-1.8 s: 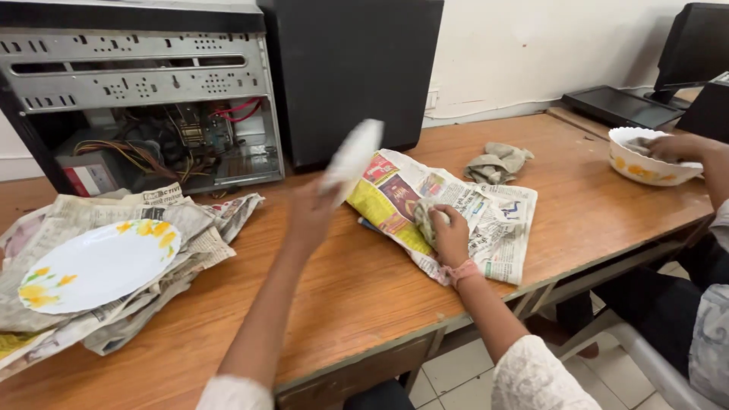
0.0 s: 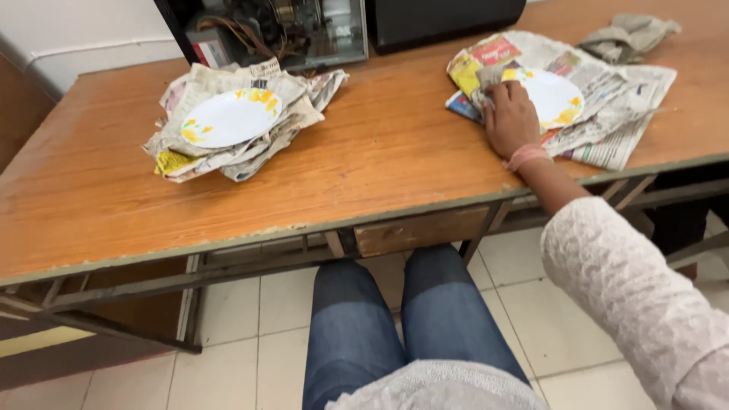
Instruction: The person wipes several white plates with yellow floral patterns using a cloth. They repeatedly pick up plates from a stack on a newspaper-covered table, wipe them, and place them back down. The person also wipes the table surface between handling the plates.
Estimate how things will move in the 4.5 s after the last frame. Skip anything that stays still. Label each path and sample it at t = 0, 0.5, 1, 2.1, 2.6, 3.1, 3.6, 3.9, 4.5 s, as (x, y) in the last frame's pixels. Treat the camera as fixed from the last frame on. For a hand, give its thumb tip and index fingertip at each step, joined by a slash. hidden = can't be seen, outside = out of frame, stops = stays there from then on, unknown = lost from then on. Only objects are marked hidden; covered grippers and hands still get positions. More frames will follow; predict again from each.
white plate with yellow flowers: (231, 117) (231, 117) (231, 117) (195, 13) (359, 54) (346, 51) (345, 45) (332, 72) (337, 69)
crumpled pale green cloth: (489, 85) (489, 84) (480, 78) (467, 67) (315, 49) (334, 52) (388, 48) (319, 82) (348, 77)
right hand: (486, 101)/(489, 90) (485, 102)/(489, 90) (474, 96)/(478, 85) (464, 84)/(470, 60) (329, 77)/(328, 41) (339, 73)/(334, 35) (383, 37)/(384, 29) (344, 100)/(331, 78) (353, 94)/(353, 60)

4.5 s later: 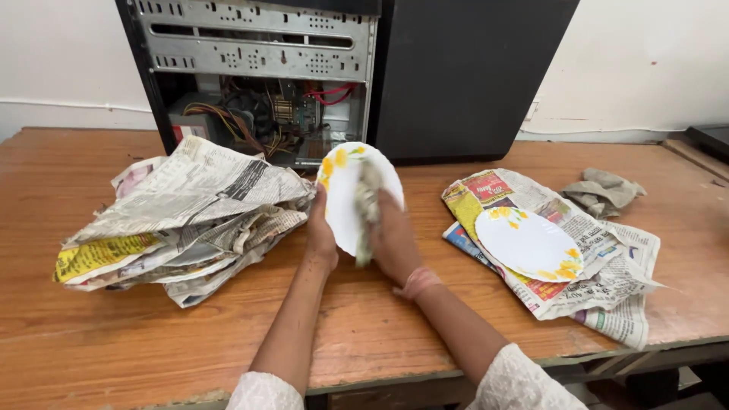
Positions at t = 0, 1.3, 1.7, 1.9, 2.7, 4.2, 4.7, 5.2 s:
white plate with yellow flowers: (360, 199) (521, 226) (523, 231) (527, 234) (535, 238) (539, 251) (723, 220) (557, 234)
crumpled pale green cloth: (368, 205) (414, 198) (409, 202) (409, 201) (396, 205) (418, 249) stops
newspaper sheet with black stripe and yellow patch: (188, 199) (188, 199) (188, 199) (188, 199) (188, 199) (506, 180) (520, 224) (526, 250)
left hand: (321, 187)/(347, 180) (481, 195)/(481, 195) (492, 204)/(472, 195) (486, 218)/(467, 201) (357, 196)/(328, 151) (471, 207)/(475, 193) (522, 256)/(529, 250) (542, 294)/(535, 275)
right hand: (370, 222)/(377, 189) (404, 194)/(403, 190) (400, 196)/(401, 190) (400, 197)/(401, 190) (394, 196)/(395, 189) (523, 281)/(531, 281) outside (565, 257)/(558, 253)

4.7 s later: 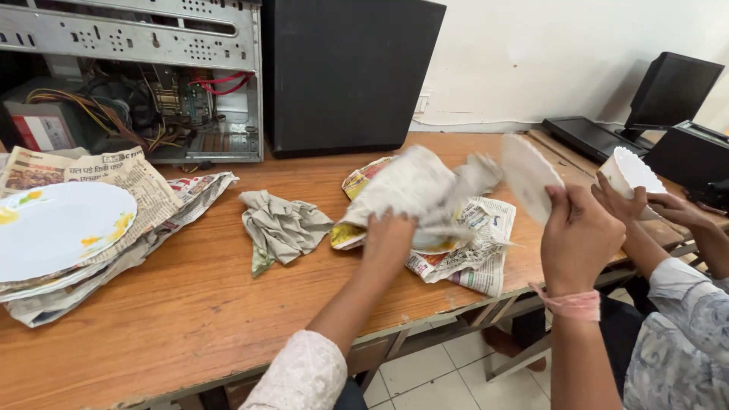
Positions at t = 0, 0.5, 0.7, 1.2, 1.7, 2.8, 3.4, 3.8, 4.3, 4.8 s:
white plate with yellow flowers: (532, 180) (432, 204) (431, 208) (431, 202) stops
white plate with yellow flowers: (57, 230) (57, 230) (57, 230) (57, 230) (76, 230) (247, 178) (250, 158) (234, 182) (217, 174) (222, 174)
crumpled pale green cloth: (280, 228) (280, 228) (280, 228) (259, 230) (271, 221) (195, 173) (277, 163) (197, 196) (261, 169) (275, 156)
newspaper sheet with black stripe and yellow patch: (404, 199) (410, 221) (404, 224) (424, 216) stops
left hand: (402, 226)/(409, 221) (421, 257)/(415, 242) (412, 260)/(409, 248) (170, 204)/(149, 178) (110, 257)/(106, 260) (180, 184)/(201, 178) (167, 171)/(194, 170) (170, 175)/(210, 167) (161, 174)/(198, 160) (167, 174)/(197, 166)
right hand: (547, 188)/(547, 194) (435, 224)/(431, 221) (422, 234)/(422, 229) (260, 220)/(266, 197) (247, 243)/(254, 209) (224, 214)/(203, 180) (296, 164)/(289, 158) (216, 249)/(202, 203) (258, 197)/(255, 165) (273, 180)/(280, 151)

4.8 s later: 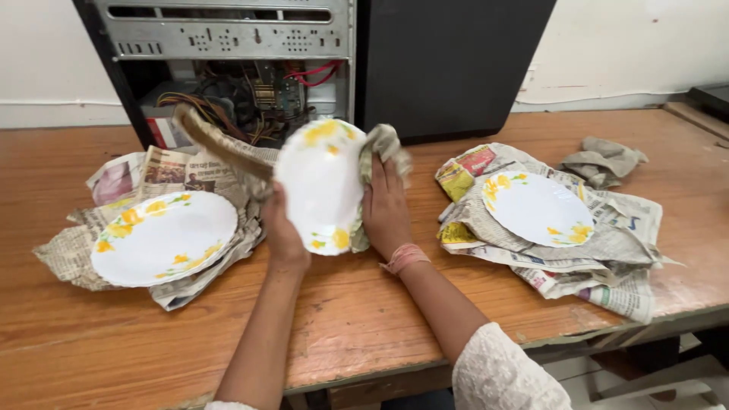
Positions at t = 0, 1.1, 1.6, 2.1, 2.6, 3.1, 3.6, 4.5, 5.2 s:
white plate with yellow flowers: (322, 186) (264, 171) (268, 167) (437, 145) (530, 202) (555, 204) (560, 212) stops
white plate with yellow flowers: (165, 238) (165, 238) (165, 238) (165, 238) (165, 238) (165, 238) (165, 238) (276, 179) (341, 174)
crumpled pale green cloth: (382, 171) (387, 170) (536, 142) (641, 229) (630, 232) (682, 215) (488, 214) (422, 232) (325, 206)
beige newspaper piece with small picture: (226, 148) (313, 116) (430, 119) (554, 199) (561, 203) stops
left hand: (271, 185)/(295, 173) (214, 211)/(233, 178) (217, 206)/(236, 175) (365, 138)/(394, 119) (481, 163)/(501, 171) (530, 202)/(492, 178) (314, 200)/(292, 177) (282, 187)/(283, 188) (298, 187)/(315, 175)
right hand: (368, 188)/(375, 157) (356, 141)/(359, 93) (514, 120)/(508, 114) (622, 240)/(611, 229) (624, 238)/(614, 228) (669, 222)/(660, 201) (486, 222)/(476, 203) (419, 218)/(417, 195) (321, 211)/(302, 179)

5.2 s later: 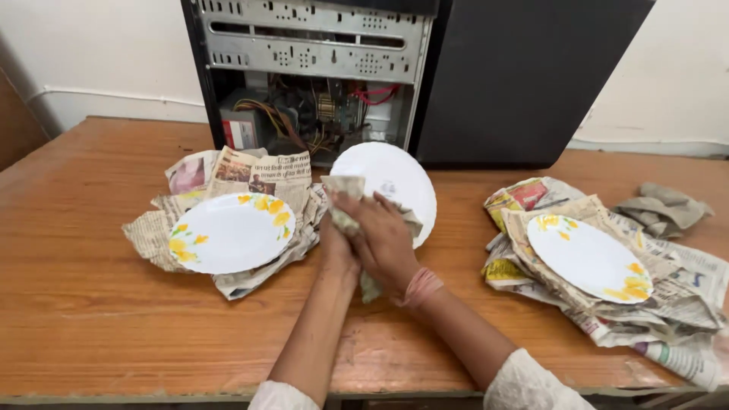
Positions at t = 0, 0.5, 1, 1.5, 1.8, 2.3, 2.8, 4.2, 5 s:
white plate with yellow flowers: (383, 195) (390, 180) (377, 199) (387, 187) (489, 178) (586, 221) (586, 235) (604, 257) (604, 257)
white plate with yellow flowers: (232, 232) (232, 232) (232, 232) (232, 232) (232, 232) (232, 232) (232, 232) (232, 232) (253, 225)
crumpled pale green cloth: (362, 222) (448, 206) (367, 229) (447, 205) (434, 208) (414, 214) (415, 213) (423, 211) (416, 218)
left hand: (339, 200)/(355, 191) (328, 186)/(341, 183) (327, 188)/(361, 185) (341, 188)/(364, 179) (428, 164)/(426, 165) (525, 188)/(517, 196) (525, 200)/(513, 208) (321, 203)/(266, 178) (296, 249)/(277, 231)
right hand: (358, 226)/(345, 194) (436, 177)/(427, 165) (363, 244)/(351, 206) (441, 196)/(438, 184) (457, 210)/(440, 195) (426, 197)/(424, 196) (428, 195)/(426, 194) (430, 197)/(423, 192) (420, 208)/(413, 183)

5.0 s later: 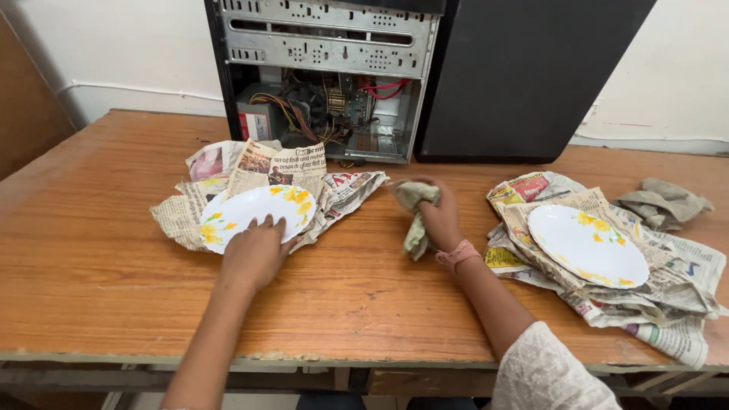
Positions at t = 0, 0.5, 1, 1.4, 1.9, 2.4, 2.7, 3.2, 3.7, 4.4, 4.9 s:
white plate with yellow flowers: (259, 218) (268, 217) (261, 214) (263, 213) (268, 217) (261, 222) (290, 172) (380, 186) (379, 182) (361, 183) (367, 184)
crumpled pale green cloth: (416, 214) (350, 225) (345, 232) (399, 210) (647, 253) (666, 250) (511, 205) (417, 162) (434, 177) (348, 190) (374, 201)
beige newspaper piece with photos: (277, 167) (306, 166) (312, 174) (361, 174) (573, 216) (575, 234) stops
left hand: (299, 241)/(282, 224) (299, 235)/(294, 220) (292, 231)/(285, 216) (294, 232)/(289, 217) (306, 243)/(299, 246) (306, 243)/(297, 243) (304, 204)/(300, 195) (339, 169)/(356, 166) (328, 171)/(349, 172) (322, 167)/(357, 166) (336, 174)/(361, 182)
right hand: (419, 204)/(413, 180) (326, 199)/(339, 184) (321, 205)/(332, 201) (385, 183)/(394, 177) (612, 224)/(629, 227) (627, 230)/(658, 225) (516, 154)/(522, 163) (400, 179)/(397, 148) (405, 177)/(417, 149) (355, 225)/(342, 197) (367, 209)/(364, 175)

